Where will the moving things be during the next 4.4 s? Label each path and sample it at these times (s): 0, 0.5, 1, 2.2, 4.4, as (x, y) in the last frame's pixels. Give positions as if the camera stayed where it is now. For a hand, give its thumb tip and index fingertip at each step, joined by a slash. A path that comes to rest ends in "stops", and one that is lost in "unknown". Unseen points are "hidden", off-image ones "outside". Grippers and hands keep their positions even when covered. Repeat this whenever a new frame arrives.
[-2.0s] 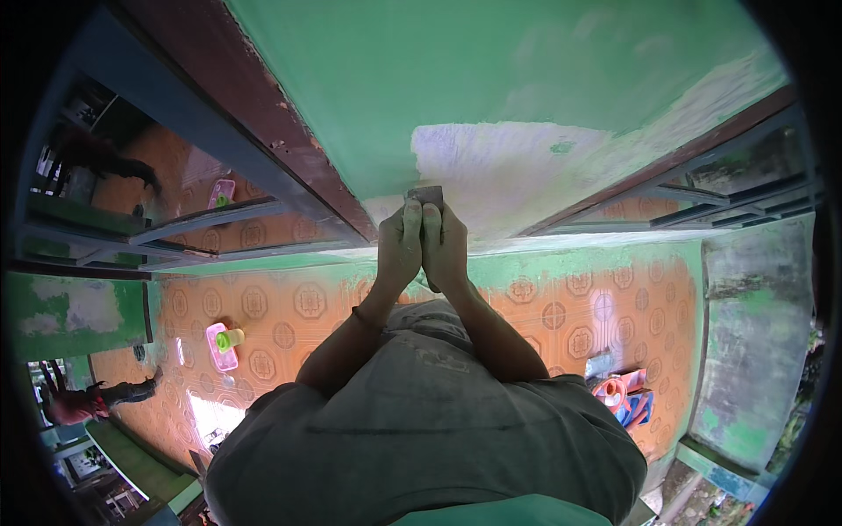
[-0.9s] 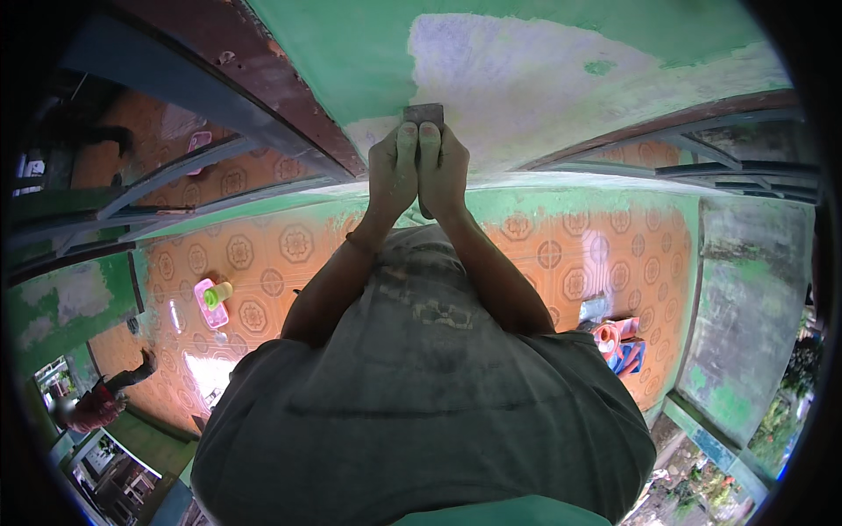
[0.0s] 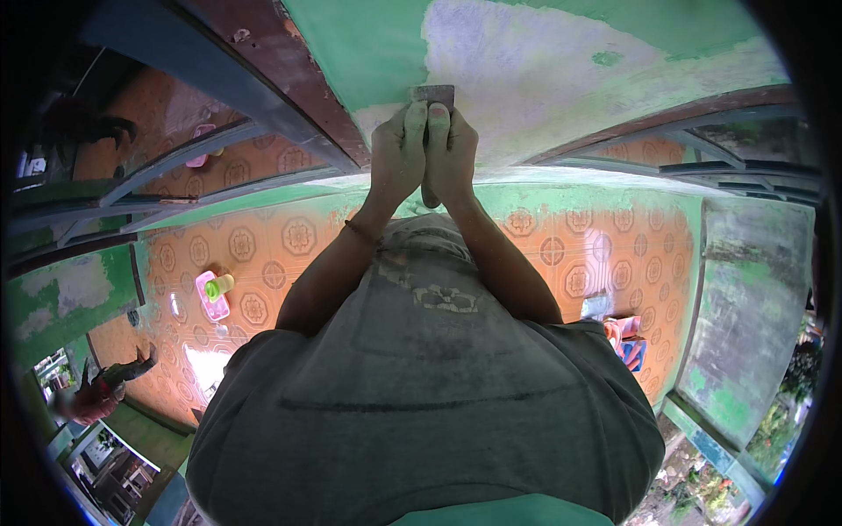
metal paint scraper: (432, 131) (432, 127) (436, 123) (437, 129) (443, 105)
left hand: (421, 108)/(434, 127) (423, 102)/(432, 123) (425, 96)/(435, 116) (423, 88)/(434, 118) (431, 69)/(437, 93)
right hand: (435, 109)/(418, 115) (436, 103)/(421, 110) (440, 98)/(422, 109) (444, 92)/(425, 103) (452, 73)/(429, 83)

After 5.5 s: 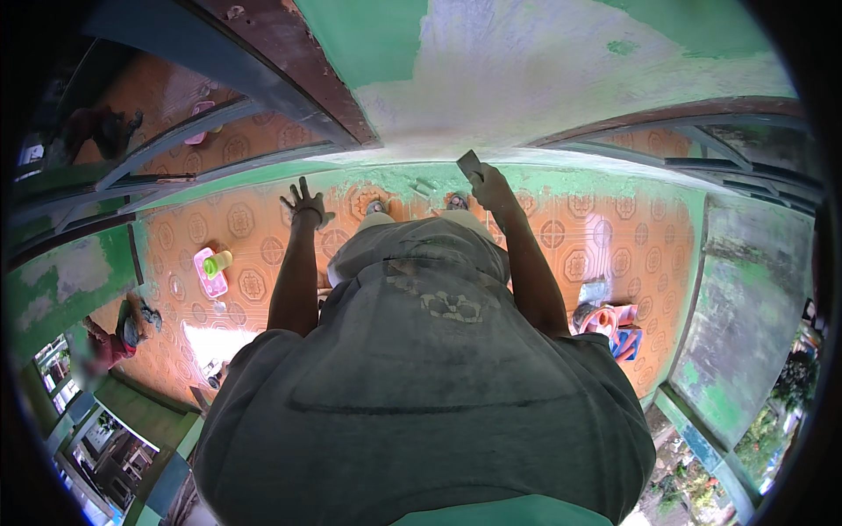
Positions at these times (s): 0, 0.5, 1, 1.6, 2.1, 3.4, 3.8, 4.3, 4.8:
metal paint scraper: (478, 179) (519, 307) (482, 230) (483, 295) (517, 283) (540, 171) (538, 158) (467, 130) (426, 125)
left hand: (336, 202)/(324, 194) (304, 280)/(301, 284) (449, 34)/outside unknown
right hand: (473, 173)/(477, 180) (512, 286)/(511, 295) (479, 212)/(477, 213) (479, 287)/(477, 282) (517, 269)/(515, 268) (544, 146)/(534, 145) (538, 122)/(531, 131) (457, 98)/(443, 107) (427, 98)/(418, 102)

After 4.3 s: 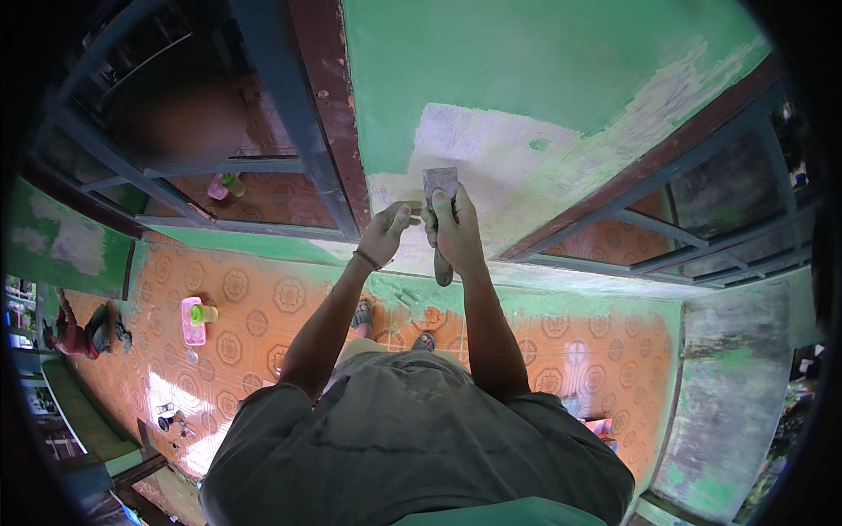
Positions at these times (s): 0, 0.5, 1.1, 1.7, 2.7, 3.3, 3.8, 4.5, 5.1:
metal paint scraper: (442, 217) (416, 218) (416, 201) (413, 211) (406, 207) (408, 207) (410, 204) (414, 193) (413, 201)
left hand: (407, 215)/(415, 213) (409, 193)/(421, 200) (405, 186)/(409, 199) (403, 191)/(407, 203) (398, 184)/(403, 194) (401, 175)/(407, 185) (404, 171)/(410, 181) (406, 159)/(413, 175) (406, 168)/(412, 183)
right hand: (438, 192)/(428, 199) (419, 197)/(413, 201) (417, 185)/(411, 189) (411, 192)/(407, 196) (408, 188)/(401, 188) (414, 180)/(406, 180) (417, 175)/(408, 176) (420, 167)/(411, 166) (418, 176)/(409, 176)

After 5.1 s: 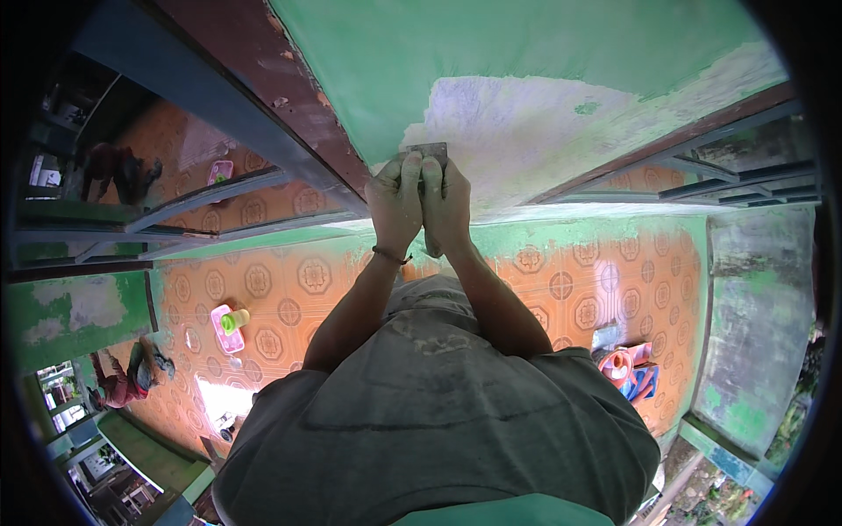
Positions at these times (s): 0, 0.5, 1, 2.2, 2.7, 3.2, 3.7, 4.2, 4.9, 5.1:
metal paint scraper: (430, 184) (430, 175) (433, 173) (440, 212) (416, 197) (418, 196) (415, 185) (422, 176) stops
left hand: (413, 148)/(424, 162) (409, 132)/(424, 145) (413, 132)/(425, 150) (395, 197)/(410, 187) (401, 172)/(422, 186) (404, 168)/(418, 191) (395, 178)/(424, 186) (392, 191)/(427, 192) (393, 188)/(433, 200) (396, 182)/(435, 195)
right hand: (430, 153)/(418, 153) (431, 139)/(418, 142) (434, 143)/(419, 146) (437, 190)/(423, 201) (416, 177)/(408, 183) (417, 173)/(406, 176) (415, 165)/(405, 173) (418, 165)/(409, 182) (426, 159)/(413, 179) (427, 152)/(413, 176)

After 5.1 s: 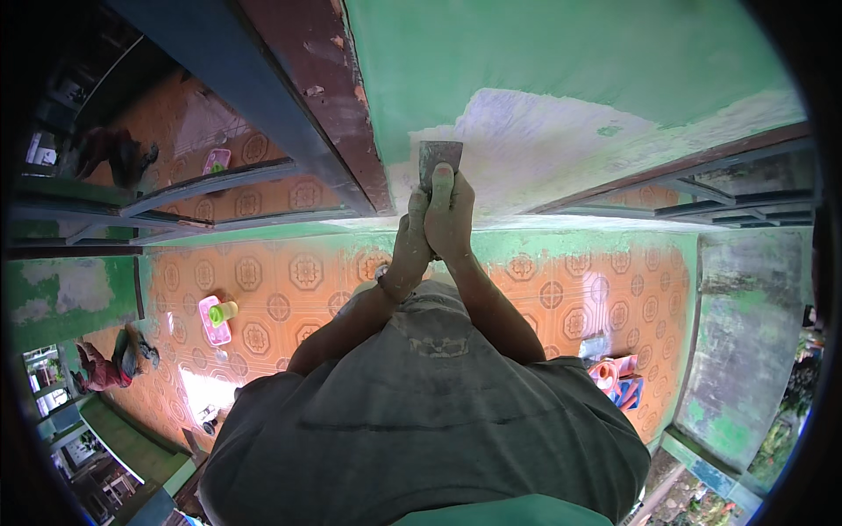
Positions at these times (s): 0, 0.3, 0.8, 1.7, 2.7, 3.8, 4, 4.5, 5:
metal paint scraper: (438, 184) (437, 181) (440, 174) (445, 170) (448, 159) (452, 162) (456, 172) (459, 158) (453, 163)
left hand: (408, 184)/(444, 200) (408, 186)/(447, 204) (411, 179)/(450, 195) (411, 187)/(453, 203) (422, 181)/(449, 183) (421, 183)/(455, 186) (424, 181)/(457, 183) (415, 173)/(461, 179) (423, 181)/(459, 189)
right hand: (446, 157)/(428, 179) (443, 150)/(428, 177) (444, 146)/(424, 161) (452, 151)/(432, 176) (459, 139)/(435, 162) (464, 142)/(441, 155) (466, 138)/(441, 152) (470, 133)/(442, 134) (463, 139)/(441, 160)

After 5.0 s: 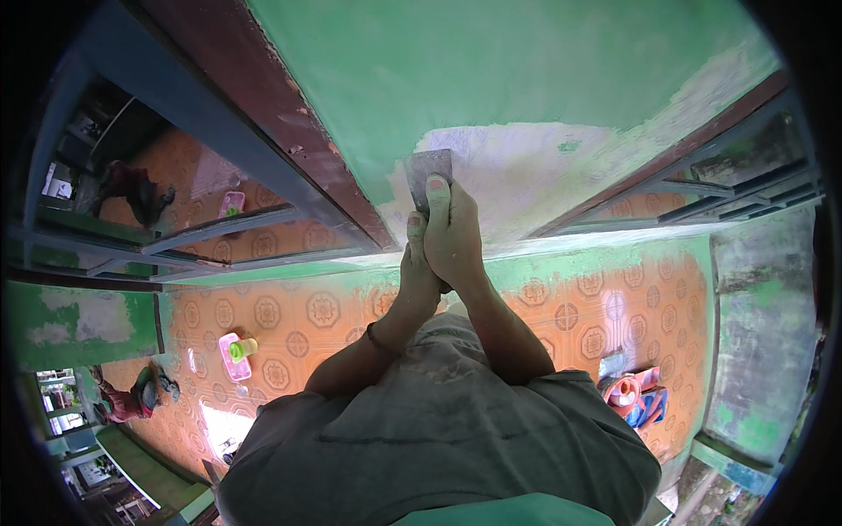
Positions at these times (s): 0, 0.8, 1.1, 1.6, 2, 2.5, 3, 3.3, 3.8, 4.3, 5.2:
metal paint scraper: (434, 197) (433, 193) (438, 196) (440, 197) (428, 215) (419, 201) (422, 220) (423, 207) (421, 225) stops
left hand: (410, 217)/(447, 221) (405, 217)/(442, 213) (414, 212)/(454, 219) (408, 204)/(449, 209) (409, 220)/(435, 216) (401, 227)/(429, 218) (418, 234)/(425, 227) (404, 224)/(430, 219) (405, 228)/(432, 238) (402, 226)/(430, 230) (406, 235)/(428, 237)
right hand: (435, 176)/(420, 197) (434, 177)/(417, 190) (437, 178)/(424, 192) (439, 169)/(422, 178) (427, 189)/(415, 203) (414, 194)/(405, 213) (416, 190)/(406, 215) (418, 190)/(408, 213) (415, 204)/(410, 225) (416, 198)/(412, 224) (417, 206)/(412, 233)

